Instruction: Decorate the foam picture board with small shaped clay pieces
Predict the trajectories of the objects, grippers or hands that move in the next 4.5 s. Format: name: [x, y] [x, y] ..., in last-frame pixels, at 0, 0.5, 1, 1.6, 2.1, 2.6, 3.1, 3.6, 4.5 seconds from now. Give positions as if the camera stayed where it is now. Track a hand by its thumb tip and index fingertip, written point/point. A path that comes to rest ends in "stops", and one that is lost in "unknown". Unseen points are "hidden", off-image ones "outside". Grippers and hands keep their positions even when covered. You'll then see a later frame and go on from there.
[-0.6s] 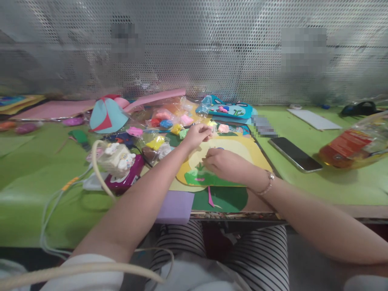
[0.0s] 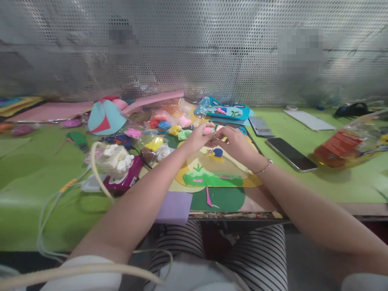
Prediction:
green clay in plastic bag: hidden hidden [202, 138] [210, 134] [211, 136] [214, 136] [214, 140] [199, 125] [195, 126]
left hand: [220, 133]/[217, 129] [201, 132]/[203, 125] [205, 143]/[202, 137] [213, 141]/[213, 134] [213, 141]/[214, 134] [216, 142]/[216, 135] [216, 143]/[213, 139] [201, 128]/[199, 125] [182, 131]/[182, 120]
right hand: [216, 141]/[218, 141] [223, 139]/[220, 140] [224, 140]/[219, 141] [222, 134]/[219, 136] [223, 134]/[218, 132] [221, 135]/[221, 136] [218, 138]/[215, 144] [235, 120]/[228, 119] [224, 135]/[218, 133]

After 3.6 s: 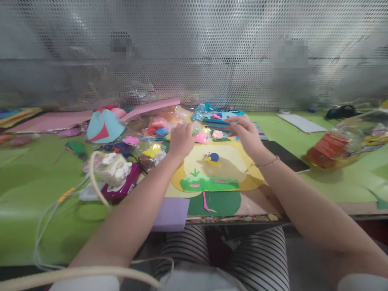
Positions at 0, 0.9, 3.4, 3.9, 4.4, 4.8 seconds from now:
yellow clay in plastic bag: [152, 151] [152, 151] [152, 151] [143, 150] [168, 120] [202, 133]
left hand: [197, 134]/[195, 131] [179, 137]/[179, 126] unknown
right hand: [229, 126]/[223, 125] [220, 140]/[214, 138] [161, 157]/[147, 153] [144, 155]/[139, 138] [170, 121]/[170, 119] [206, 134]/[208, 133]

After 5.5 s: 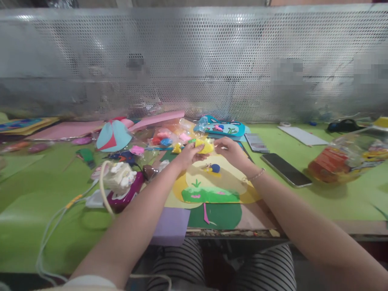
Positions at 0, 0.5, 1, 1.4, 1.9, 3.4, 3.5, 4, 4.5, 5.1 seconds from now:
small yellow clay piece: hidden hidden hidden hidden hidden [226, 142] [226, 141] [216, 152] [219, 147] [222, 146]
right hand: [216, 148]/[213, 146] [215, 153]/[214, 153] [210, 154]/[206, 158] [212, 150]/[209, 153] [210, 152]/[209, 150] [222, 145]/[220, 144] [222, 144]/[220, 140] [215, 154]/[212, 154] [217, 148]/[216, 147] [217, 149]/[218, 147]

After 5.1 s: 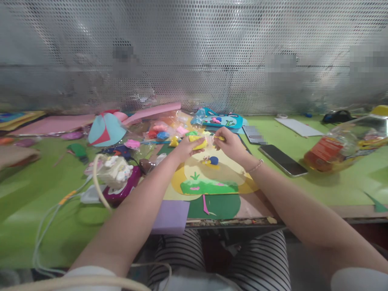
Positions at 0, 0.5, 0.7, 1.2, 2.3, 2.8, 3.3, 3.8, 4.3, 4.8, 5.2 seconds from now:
yellow clay in plastic bag: [198, 142] [198, 142] [197, 142] [196, 140] [197, 140] [198, 140] [199, 143] [201, 143] [201, 144] [196, 139] [183, 132]
left hand: [206, 139]/[203, 140] [206, 138]/[203, 139] [206, 138]/[203, 140] [203, 135]/[201, 137] [202, 134]/[199, 137] [203, 135]/[201, 137] [207, 140]/[206, 141] [207, 140]/[206, 141] [208, 141]/[206, 141] [202, 134]/[199, 137] [186, 134]/[185, 125]
right hand: [215, 141]/[216, 140] [217, 142]/[215, 139] [217, 141]/[212, 136] [211, 137]/[214, 134] [216, 137]/[221, 134] [211, 140]/[210, 139] [210, 145]/[209, 146] [214, 143]/[213, 146] [212, 146]/[210, 149] [220, 138]/[217, 132] [221, 140]/[219, 139]

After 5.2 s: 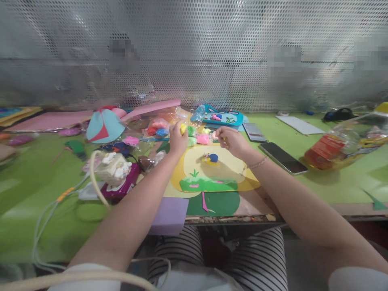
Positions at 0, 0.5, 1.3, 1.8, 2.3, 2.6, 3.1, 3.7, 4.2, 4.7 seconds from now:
yellow clay in plastic bag: [182, 129] [163, 134] [165, 141] stops
small yellow clay piece: [224, 139] [217, 135] [210, 135] [210, 135] [211, 134] hidden hidden hidden hidden hidden
left hand: [186, 131]/[185, 122] [181, 133]/[172, 119] [191, 133]/[194, 125] [194, 133]/[198, 128] [198, 132]/[201, 135] [191, 124]/[208, 129] [182, 123]/[209, 126] [179, 122]/[206, 124] [177, 123]/[202, 124] [181, 123]/[207, 126]
right hand: [221, 138]/[218, 136] [212, 141]/[210, 136] [208, 137]/[209, 135] [209, 136]/[213, 134] [210, 134]/[210, 132] [204, 146]/[194, 140] [198, 159]/[192, 135] [195, 168]/[185, 144] [197, 167]/[186, 145] [197, 163]/[187, 141]

